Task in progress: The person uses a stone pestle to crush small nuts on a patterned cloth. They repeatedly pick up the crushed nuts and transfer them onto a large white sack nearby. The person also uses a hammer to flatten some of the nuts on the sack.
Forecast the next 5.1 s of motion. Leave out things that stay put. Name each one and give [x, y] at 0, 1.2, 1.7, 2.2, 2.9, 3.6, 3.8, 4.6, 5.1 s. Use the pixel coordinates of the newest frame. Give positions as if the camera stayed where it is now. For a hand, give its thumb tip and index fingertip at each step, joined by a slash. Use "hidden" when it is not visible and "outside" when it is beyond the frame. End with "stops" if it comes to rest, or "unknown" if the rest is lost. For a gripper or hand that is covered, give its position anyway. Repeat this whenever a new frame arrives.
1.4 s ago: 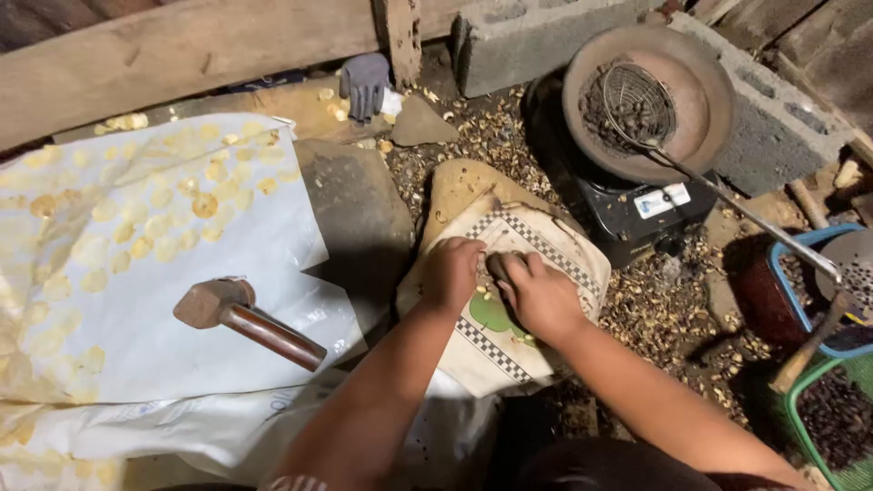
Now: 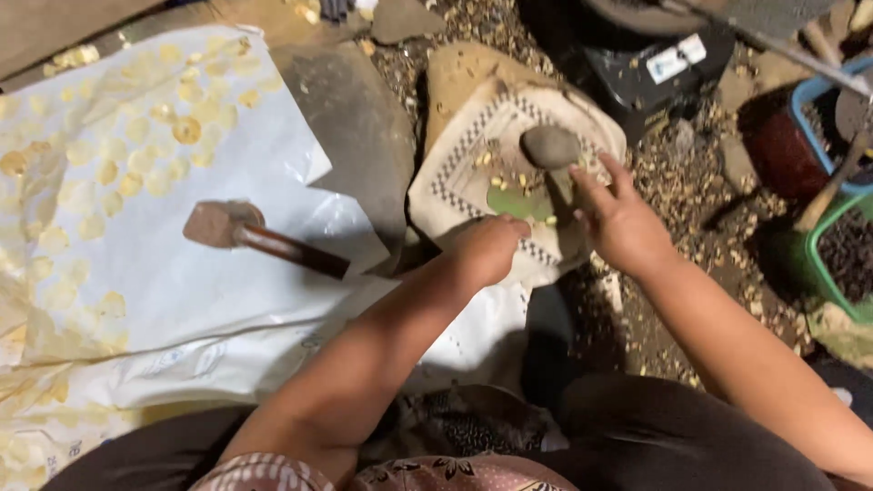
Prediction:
short-handled metal hammer: [255, 237] [255, 237] [255, 237] [255, 237] [255, 237] [255, 237] [255, 237] [254, 35] [243, 74]
handful of pale shelled nuts: [499, 183] [499, 183] [499, 183] [476, 153] [484, 165] [133, 64] outside hidden hidden
left hand: [503, 247]/[528, 236] [476, 321]/[482, 325] [454, 174]/[463, 165] [442, 162]/[448, 159] [461, 171]/[469, 169] [254, 49]/[283, 33] outside [247, 146]/[247, 145] [238, 152]/[236, 151]
right hand: [581, 217]/[574, 170] [542, 237]/[542, 226] [506, 201]/[509, 199] [489, 185]/[483, 177] [519, 191]/[512, 184] [427, 136]/[416, 109] [258, 267]/[273, 216] [241, 59]/[261, 73] [241, 115]/[269, 101]

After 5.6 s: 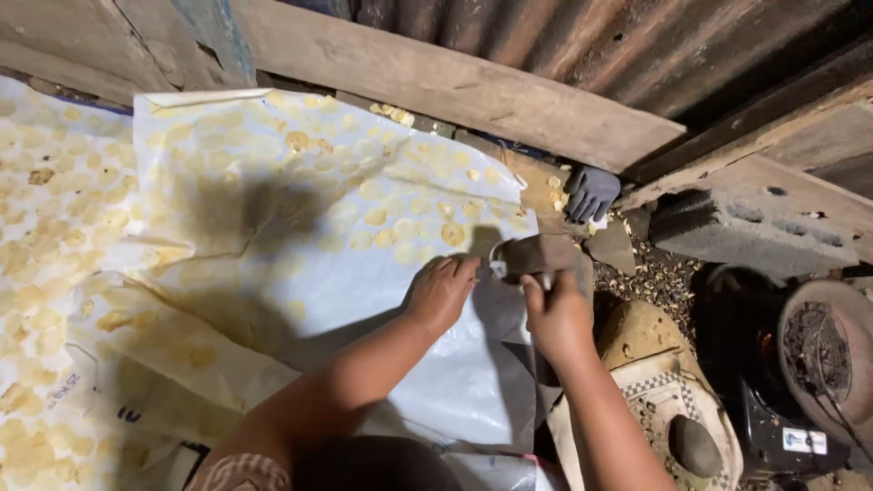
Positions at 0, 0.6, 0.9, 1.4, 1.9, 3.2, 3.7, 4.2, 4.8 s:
short-handled metal hammer: [542, 271] [515, 268] [521, 263] [484, 287] [563, 260] [437, 281] [399, 285] [413, 283] [441, 284]
left hand: [469, 278]/[477, 262] [436, 289]/[437, 278] [443, 289]/[445, 277] [410, 293]/[415, 284] [439, 281]/[437, 250] [373, 306]/[372, 287] [364, 281]/[359, 250] [354, 282]/[340, 249] [381, 282]/[360, 239]
right hand: [524, 278]/[548, 276] [502, 277]/[530, 271] [511, 277]/[536, 275] [471, 301]/[502, 300] [532, 280]/[533, 279] [427, 296]/[454, 291] [403, 295]/[418, 274] [411, 289]/[441, 271] [432, 308]/[456, 296]

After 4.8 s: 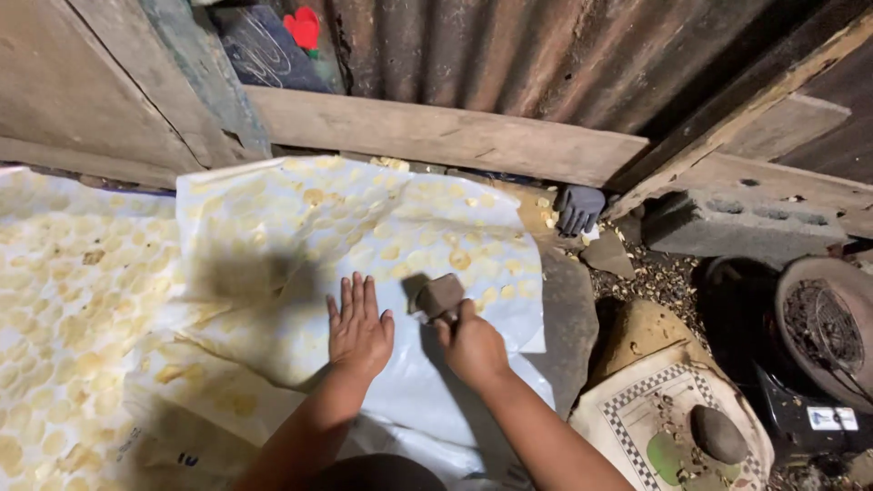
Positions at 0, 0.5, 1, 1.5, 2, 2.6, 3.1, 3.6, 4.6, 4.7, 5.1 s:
short-handled metal hammer: [443, 304] [485, 328] stops
long-handled wire skimmer: [839, 357] [839, 357] [826, 378] [848, 358] [870, 370] [794, 417] outside outside stops
perforated ladle with wooden handle: hidden outside outside outside outside outside outside outside outside [857, 344] outside
scoop of dark roasted nuts: hidden hidden hidden [852, 329] outside [738, 400] [689, 396] hidden hidden hidden hidden
left hand: [390, 312]/[368, 276] [399, 343]/[394, 296] [333, 363]/[353, 350] [669, 438]/[682, 405] outside [713, 433]/[688, 349] [695, 418]/[704, 405] [692, 427]/[706, 403] [691, 437]/[700, 411] stops
right hand: [438, 327]/[458, 314] [615, 383]/[605, 365] outside outside outside outside outside outside outside outside outside

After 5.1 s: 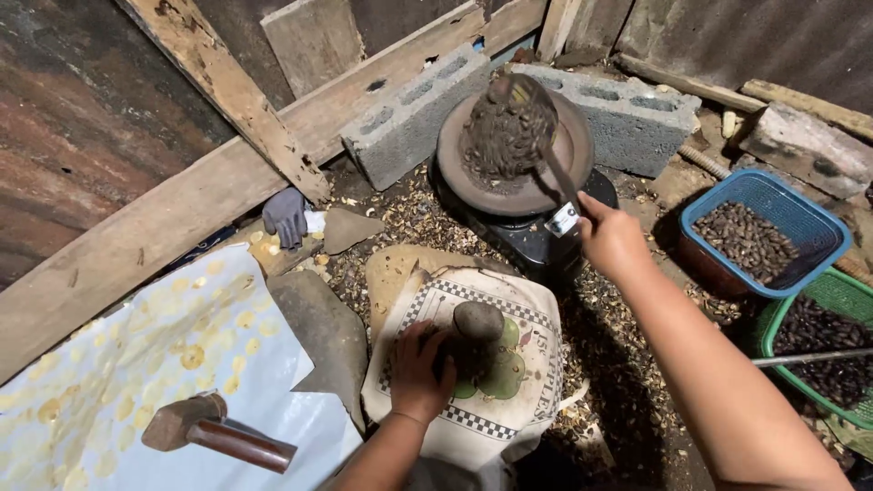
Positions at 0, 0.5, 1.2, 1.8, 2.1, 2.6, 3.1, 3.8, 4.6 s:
round grey stone pestle: [479, 322] [479, 322] [479, 322] [479, 322] [461, 317] [525, 328] [502, 327] [482, 314] [439, 333]
left hand: [450, 362]/[445, 334] [451, 361]/[445, 333] [448, 360]/[441, 329] [440, 356]/[432, 323] [434, 350]/[430, 327] [436, 334]/[430, 325] [447, 342]/[446, 331] [437, 337]/[433, 328] [426, 344]/[422, 333]
right hand: [580, 221]/[579, 194] [587, 218]/[585, 190] [607, 250]/[612, 250] [617, 248]/[622, 257] [470, 342]/[446, 311] [527, 317]/[528, 309] [501, 344]/[504, 310] [474, 326]/[481, 299] [445, 352]/[433, 325]

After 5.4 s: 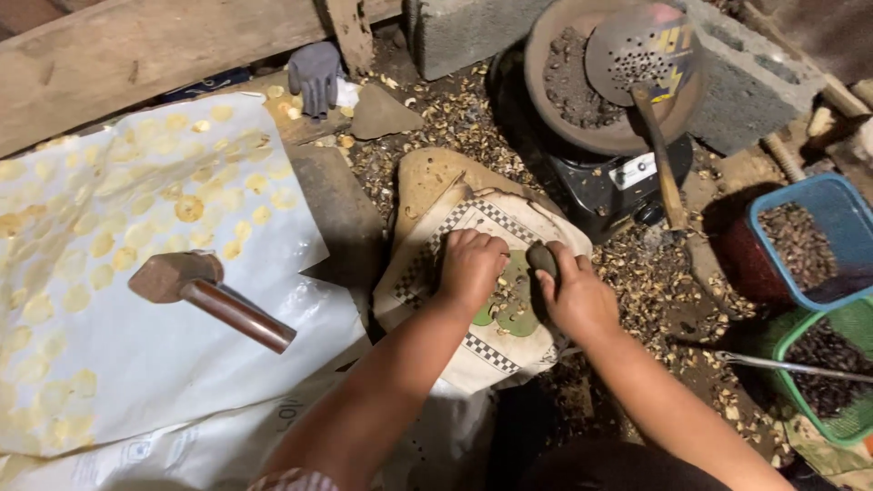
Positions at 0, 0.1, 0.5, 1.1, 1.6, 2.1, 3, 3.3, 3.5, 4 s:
round grey stone pestle: [543, 261] [542, 261] [522, 250] [520, 264] [516, 245] [504, 254] [496, 259] [509, 238] [505, 239] [523, 249]
left hand: [506, 259]/[503, 253] [509, 261]/[505, 249] [474, 267]/[475, 254] [479, 260]/[481, 256] [467, 258]/[471, 245] [480, 250]/[478, 242] [479, 272]/[472, 256] [488, 280]/[483, 269] [488, 278]/[481, 270] [488, 266]/[481, 245]
right hand: [541, 273]/[554, 243] [540, 274]/[554, 245] [523, 266]/[533, 234] [519, 280]/[522, 248] [516, 258]/[523, 223] [504, 272]/[500, 241] [498, 277]/[492, 246] [507, 248]/[518, 222] [505, 255]/[515, 229] [526, 268]/[529, 234]

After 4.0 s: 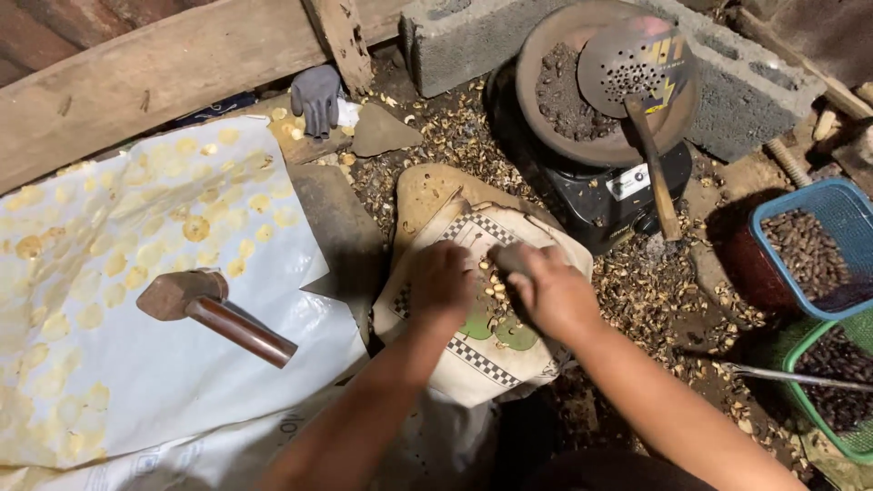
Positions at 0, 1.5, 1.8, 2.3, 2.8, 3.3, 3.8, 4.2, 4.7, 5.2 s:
round grey stone pestle: [511, 259] [510, 255] [496, 237] [493, 233] [545, 249] [533, 251] [555, 269] stops
left hand: [478, 276]/[470, 257] [465, 274]/[469, 276] [472, 258]/[476, 223] [472, 332]/[469, 320] [514, 261]/[512, 250] [511, 377]/[510, 365] [494, 389]/[505, 372] [481, 400]/[491, 386] [484, 312]/[491, 303] [471, 285]/[468, 281]
right hand: [513, 278]/[516, 244] [509, 271]/[517, 242] [498, 252]/[506, 217] [493, 246]/[504, 220] [545, 265]/[559, 239] [531, 266]/[543, 236] [549, 290]/[546, 252] [524, 309]/[519, 302] [502, 312]/[505, 309] [513, 297]/[514, 289]

